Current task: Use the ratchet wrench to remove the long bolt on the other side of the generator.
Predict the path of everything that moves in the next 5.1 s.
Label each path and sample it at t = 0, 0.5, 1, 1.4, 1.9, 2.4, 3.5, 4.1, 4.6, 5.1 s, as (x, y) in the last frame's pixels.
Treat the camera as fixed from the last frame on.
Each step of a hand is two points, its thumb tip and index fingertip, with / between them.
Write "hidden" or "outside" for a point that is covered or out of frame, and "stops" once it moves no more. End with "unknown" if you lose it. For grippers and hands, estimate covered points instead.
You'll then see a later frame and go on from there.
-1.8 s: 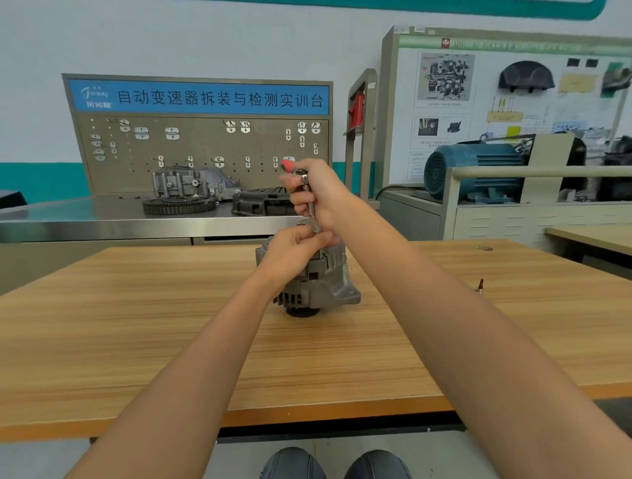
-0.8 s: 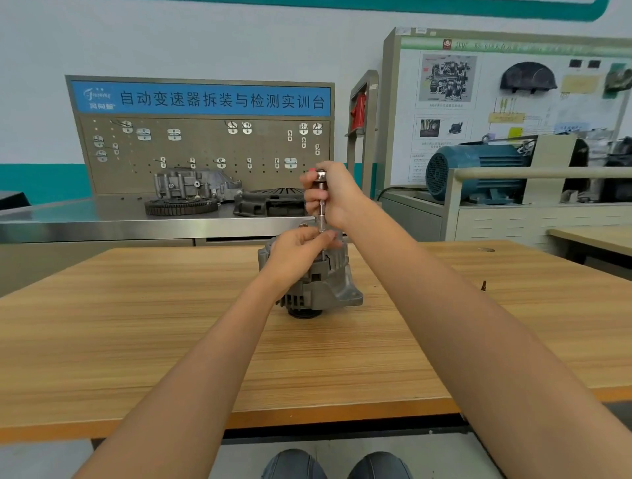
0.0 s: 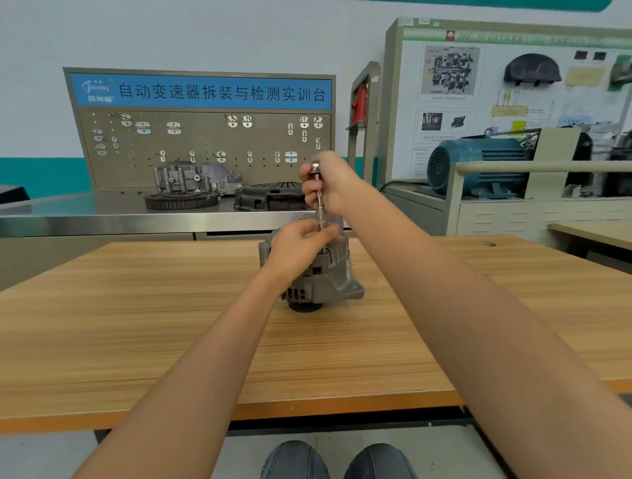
red-handled ratchet wrench with extension socket: (316, 173) (315, 174) (313, 172) (357, 165) (283, 179) (355, 167) (319, 171) (343, 163) (341, 161) (331, 156)
left hand: (339, 226)/(344, 234) (335, 227)/(340, 231) (336, 226)/(339, 232) (325, 234)/(327, 240) (324, 232)/(326, 239) (331, 233)/(337, 236) (335, 226)/(343, 232) (327, 230)/(335, 235) (319, 236)/(324, 246) (315, 239)/(316, 247)
right hand: (314, 165)/(305, 165) (319, 165)/(310, 166) (321, 165)/(310, 166) (341, 159)/(331, 164) (280, 170)/(273, 174) (341, 161)/(326, 168) (316, 168)/(306, 164) (329, 165)/(317, 167) (328, 163)/(314, 168) (319, 160)/(305, 166)

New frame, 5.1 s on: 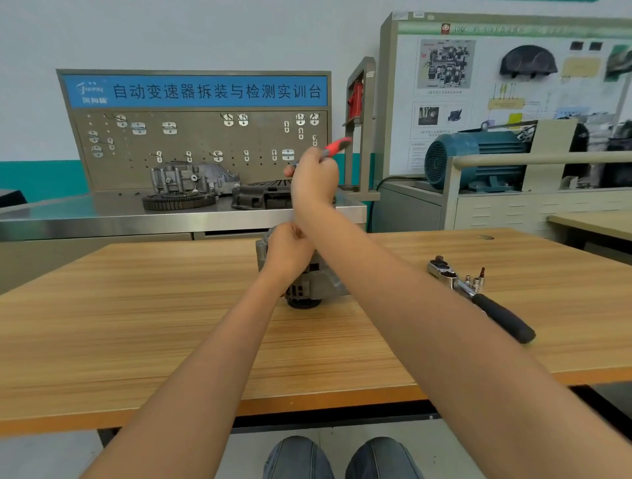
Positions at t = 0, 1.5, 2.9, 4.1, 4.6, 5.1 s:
red-handled ratchet wrench with extension socket: (326, 152) (308, 166) (303, 167) (343, 155) (353, 162) (360, 163)
left hand: (312, 235)/(313, 244) (327, 228)/(333, 231) (330, 221)/(335, 227) (319, 233)/(323, 241) (322, 231)/(330, 236) (318, 234)/(324, 240)
right hand: (313, 156)/(300, 163) (315, 160)/(304, 166) (302, 162)/(297, 163) (325, 155)/(312, 161) (338, 157)/(323, 162) (340, 155)/(330, 163)

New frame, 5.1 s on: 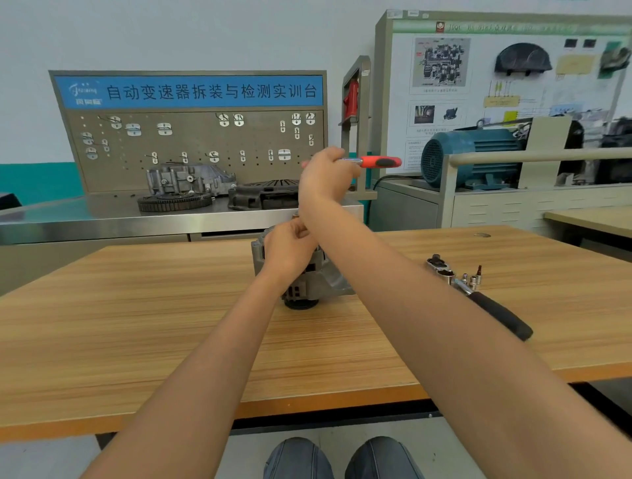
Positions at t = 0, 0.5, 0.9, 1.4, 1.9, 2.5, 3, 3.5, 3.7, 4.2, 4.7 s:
red-handled ratchet wrench with extension socket: (355, 162) (350, 158) (330, 154) (344, 158) (341, 154) (308, 166) (303, 165) (302, 165) (359, 161) (346, 158) (301, 163)
left hand: (314, 234)/(320, 240) (309, 235)/(313, 242) (309, 235)/(313, 241) (322, 229)/(327, 229) (310, 235)/(313, 239) (326, 221)/(331, 230) (324, 222)/(331, 223) (323, 226)/(332, 223) (317, 234)/(324, 235) (321, 231)/(329, 233) (326, 227)/(332, 227)
right hand: (335, 155)/(325, 162) (330, 155)/(322, 161) (317, 155)/(304, 162) (326, 156)/(314, 161) (320, 154)/(308, 162) (312, 160)/(303, 162) (301, 158)/(290, 154) (304, 162)/(297, 161) (332, 156)/(321, 153) (326, 156)/(315, 163) (309, 159)/(297, 163)

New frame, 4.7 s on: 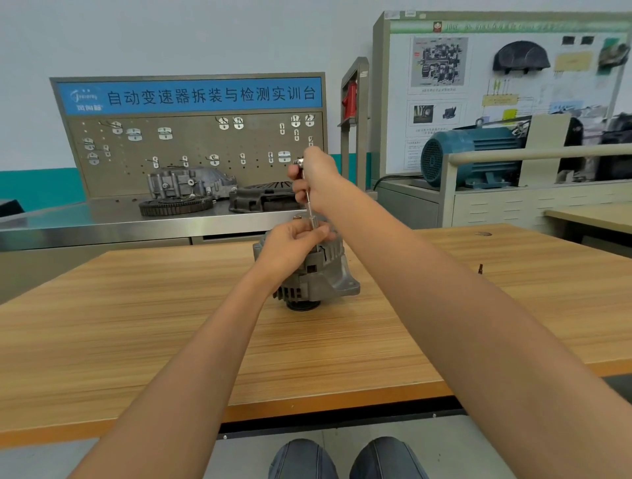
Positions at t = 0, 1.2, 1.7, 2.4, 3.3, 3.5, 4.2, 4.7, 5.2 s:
red-handled ratchet wrench with extension socket: (301, 166) (354, 161) (305, 168) (309, 173) (307, 167) (297, 168) (304, 166) (302, 165) (348, 155)
left hand: (327, 229)/(333, 228) (324, 229)/(331, 233) (323, 220)/(332, 210) (324, 216)/(327, 213) (321, 216)/(324, 215) (320, 218)/(319, 218) (325, 219)/(330, 225) (327, 222)/(334, 229) (322, 230)/(330, 240)
right hand: (308, 162)/(297, 165) (333, 157)/(323, 160) (298, 165)/(288, 157) (311, 157)/(302, 155) (301, 163)/(289, 160) (305, 159)/(298, 155) (303, 160)/(294, 155) (310, 156)/(300, 158) (324, 156)/(318, 162)

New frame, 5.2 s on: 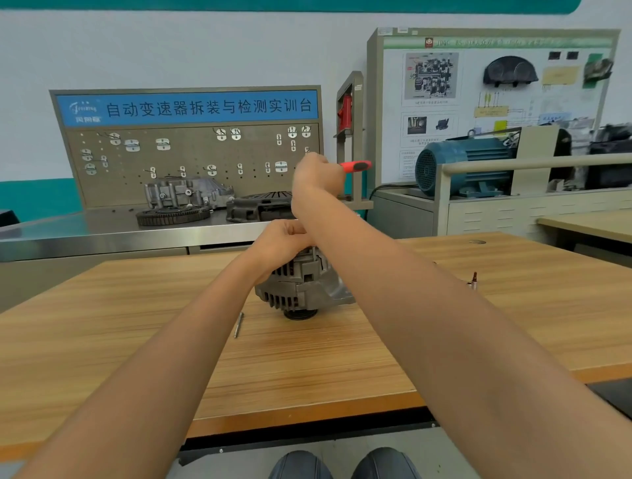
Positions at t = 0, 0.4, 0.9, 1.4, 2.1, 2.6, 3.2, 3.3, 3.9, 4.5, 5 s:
red-handled ratchet wrench with extension socket: (344, 167) (304, 177) (304, 177) (346, 168) (297, 176) (343, 166) (289, 174) (288, 175) (334, 162) (302, 174) (345, 172)
left hand: (318, 240)/(326, 249) (325, 235)/(331, 237) (325, 233)/(333, 234) (316, 237)/(322, 243) (324, 230)/(332, 234) (300, 244)/(304, 253) (315, 231)/(324, 239) (316, 231)/(326, 241) (310, 246)/(312, 258) (316, 232)/(328, 243) (313, 243)/(317, 258)
right hand: (320, 167)/(314, 173) (299, 174)/(289, 169) (291, 178)/(276, 176) (328, 165)/(317, 169) (284, 170)/(261, 184) (321, 156)/(312, 168) (291, 172)/(274, 179) (289, 173)/(268, 185) (308, 154)/(298, 166) (293, 155)/(299, 172) (316, 161)/(310, 170)

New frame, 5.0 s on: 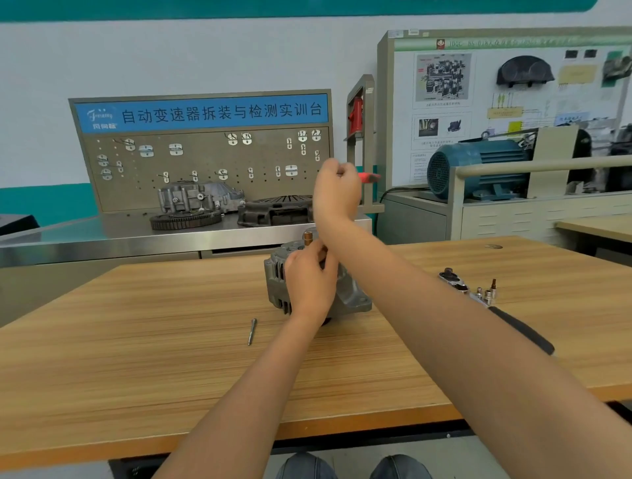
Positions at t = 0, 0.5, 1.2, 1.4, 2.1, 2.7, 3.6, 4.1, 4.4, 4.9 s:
red-handled ratchet wrench with extension socket: (360, 178) (358, 175) (366, 180) (372, 182) (364, 178) (328, 180) (324, 179) (372, 182) (356, 177) (314, 181)
left hand: (328, 250)/(333, 265) (325, 238)/(335, 259) (323, 254)/(329, 266) (326, 251)/(329, 265) (328, 245)/(335, 259) (328, 236)/(339, 248) (333, 238)/(338, 259) (324, 256)/(329, 268) (323, 236)/(337, 256) (329, 234)/(339, 240)
right hand: (331, 167)/(325, 176) (316, 171)/(320, 177) (332, 166)/(330, 178) (328, 165)/(333, 174) (331, 166)/(329, 178) (328, 173)/(327, 179) (321, 175)/(319, 178) (339, 165)/(338, 167) (324, 163)/(318, 176) (313, 163)/(316, 180)

